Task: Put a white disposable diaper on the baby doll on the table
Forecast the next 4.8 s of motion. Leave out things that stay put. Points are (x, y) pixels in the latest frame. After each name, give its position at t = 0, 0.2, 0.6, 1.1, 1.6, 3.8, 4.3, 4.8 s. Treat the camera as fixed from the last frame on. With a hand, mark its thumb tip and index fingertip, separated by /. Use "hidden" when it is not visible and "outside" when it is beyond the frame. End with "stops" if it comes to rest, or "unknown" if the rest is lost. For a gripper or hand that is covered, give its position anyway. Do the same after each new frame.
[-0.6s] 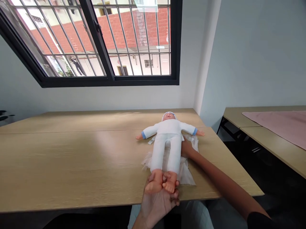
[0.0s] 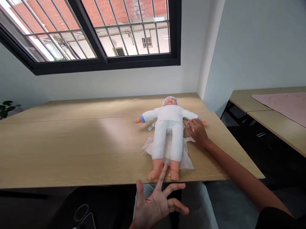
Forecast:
white disposable diaper: (168, 146) (168, 146) (168, 146) (168, 146) (176, 137) (168, 125) stops
left hand: (140, 180)/(167, 167) (168, 199)/(172, 175) (163, 153)/(164, 142) (161, 155)/(164, 143) (163, 156)/(163, 139) (156, 110)/(156, 117) (159, 118)/(156, 119) (157, 113)/(157, 109)
right hand: (187, 124)/(185, 126) (178, 143)/(174, 138) (173, 161)/(165, 143) (186, 153)/(179, 147) (181, 136)/(181, 137) (195, 109)/(185, 115) (184, 120)/(187, 118) (190, 113)/(191, 111)

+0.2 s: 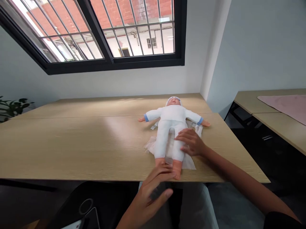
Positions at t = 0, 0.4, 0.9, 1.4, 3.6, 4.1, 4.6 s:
white disposable diaper: (171, 146) (171, 146) (171, 146) (178, 136) (170, 124) stops
left hand: (169, 196)/(174, 173) (165, 152)/(167, 141) (163, 153)/(166, 142) (166, 155)/(166, 138) (159, 109)/(159, 116) (161, 117)/(159, 118) (160, 112)/(160, 108)
right hand: (180, 142)/(176, 137) (175, 160)/(167, 142) (188, 153)/(181, 146) (183, 135)/(183, 137) (198, 108)/(188, 115) (187, 120)/(189, 118) (193, 113)/(193, 110)

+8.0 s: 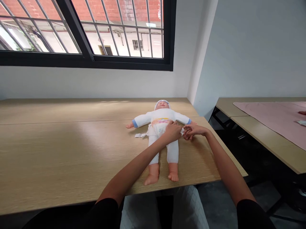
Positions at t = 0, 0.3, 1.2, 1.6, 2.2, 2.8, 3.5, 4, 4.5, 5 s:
left hand: (179, 132)/(179, 133) (179, 131)/(180, 132) (182, 133)/(179, 127) (187, 137)/(180, 128) (187, 137)/(182, 133) (183, 134)/(184, 135) (183, 138)/(183, 136) (180, 137)/(176, 127) unknown
right hand: (185, 137)/(182, 131) (183, 135)/(180, 129) (185, 120)/(186, 116) (183, 121)/(182, 117) (183, 120)/(184, 116) (182, 120)/(185, 117) (176, 121)/(175, 119) (187, 114)/(181, 114) (172, 127)/(174, 118) (168, 133)/(172, 119)

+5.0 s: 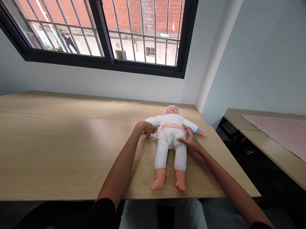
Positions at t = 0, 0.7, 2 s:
right hand: (178, 138)/(182, 124) (164, 136)/(161, 131) (186, 129)/(184, 132)

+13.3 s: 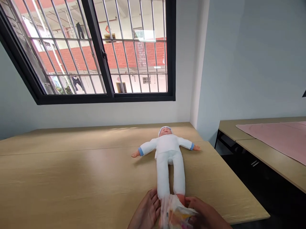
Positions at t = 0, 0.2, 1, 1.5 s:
white disposable diaper: hidden (176, 217) (254, 170) (206, 184)

